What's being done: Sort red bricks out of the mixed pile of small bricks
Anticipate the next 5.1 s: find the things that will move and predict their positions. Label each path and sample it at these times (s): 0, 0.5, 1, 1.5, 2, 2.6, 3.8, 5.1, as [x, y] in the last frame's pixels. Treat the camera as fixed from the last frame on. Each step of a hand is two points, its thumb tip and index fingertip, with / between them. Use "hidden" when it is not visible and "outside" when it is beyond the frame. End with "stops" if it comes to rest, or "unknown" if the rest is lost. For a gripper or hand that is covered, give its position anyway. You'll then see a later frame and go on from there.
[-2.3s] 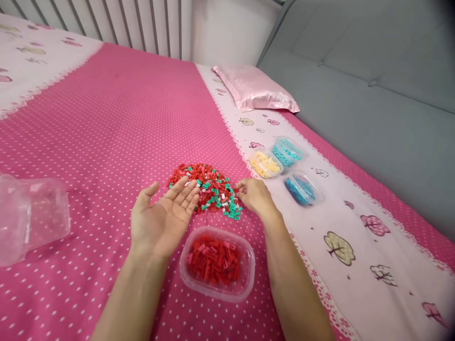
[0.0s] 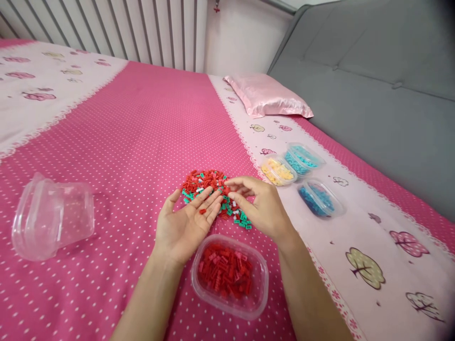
right hand: [233, 194]/[225, 184] [256, 204]/[248, 199] [252, 212]/[248, 209] [250, 213]/[247, 211] [261, 209]/[262, 209] [234, 188]/[234, 178] [241, 221]/[238, 210] [248, 208]/[245, 205]

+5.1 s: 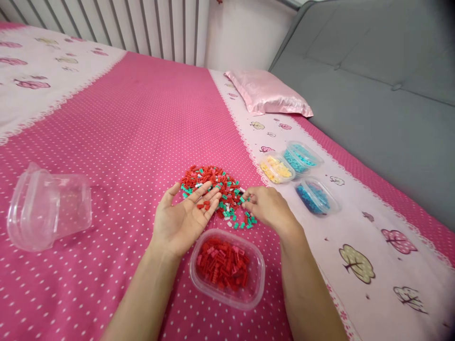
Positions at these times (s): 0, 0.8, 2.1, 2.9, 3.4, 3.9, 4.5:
right hand: [245, 204]/[243, 201] [229, 193]/[225, 180] [250, 204]/[248, 204] [238, 191]/[234, 185] [258, 185]/[251, 178] [247, 194]/[247, 197] [259, 192]/[256, 193]

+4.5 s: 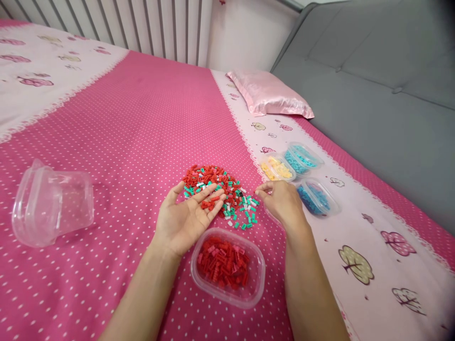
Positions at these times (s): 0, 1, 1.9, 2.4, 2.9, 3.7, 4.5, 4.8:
right hand: [260, 192]/[257, 193] [247, 191]/[241, 188] [255, 201]/[252, 200] [257, 201]/[249, 198] [251, 190]/[246, 188] [244, 183]/[238, 173] [245, 201]/[243, 202] [251, 194]/[250, 197]

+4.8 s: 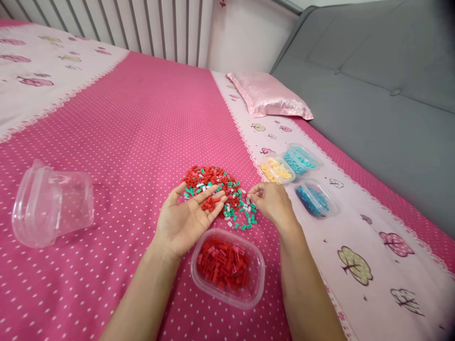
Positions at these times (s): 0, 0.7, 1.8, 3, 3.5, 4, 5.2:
right hand: [251, 195]/[250, 197] [244, 186]/[241, 185] [242, 195]/[238, 190] [238, 184]/[238, 181] [247, 186]/[241, 182] [242, 194]/[234, 189] [239, 185]/[238, 179]

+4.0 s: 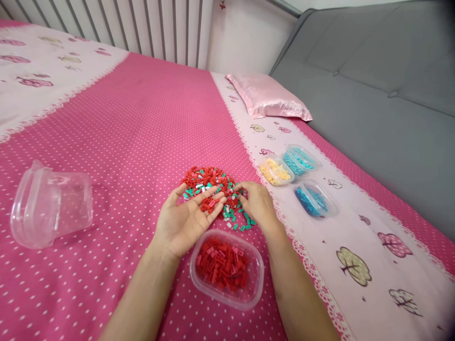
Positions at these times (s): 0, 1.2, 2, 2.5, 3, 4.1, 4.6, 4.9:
right hand: [241, 195]/[234, 190] [238, 187]/[237, 181] [244, 197]/[235, 192] [251, 195]/[245, 191] [246, 190]/[242, 183] [240, 200]/[235, 196] [248, 194]/[243, 193] [248, 191]/[243, 188]

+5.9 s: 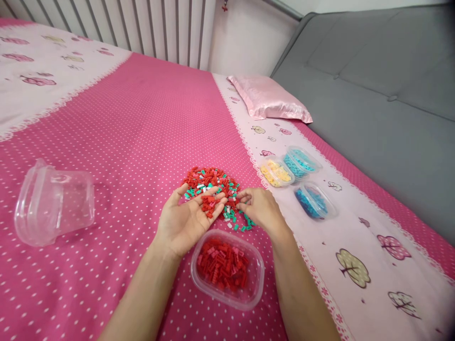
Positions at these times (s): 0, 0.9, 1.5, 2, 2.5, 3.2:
left hand: [193, 186]/[217, 188] [193, 186]/[216, 187] [192, 186]/[216, 188] [193, 187]/[215, 187] [193, 186]/[216, 187] [197, 191]/[206, 190]
right hand: [239, 205]/[236, 199] [246, 200]/[242, 197] [239, 201]/[232, 190] [239, 201]/[238, 196] [243, 196]/[241, 196] [240, 189]/[237, 186]

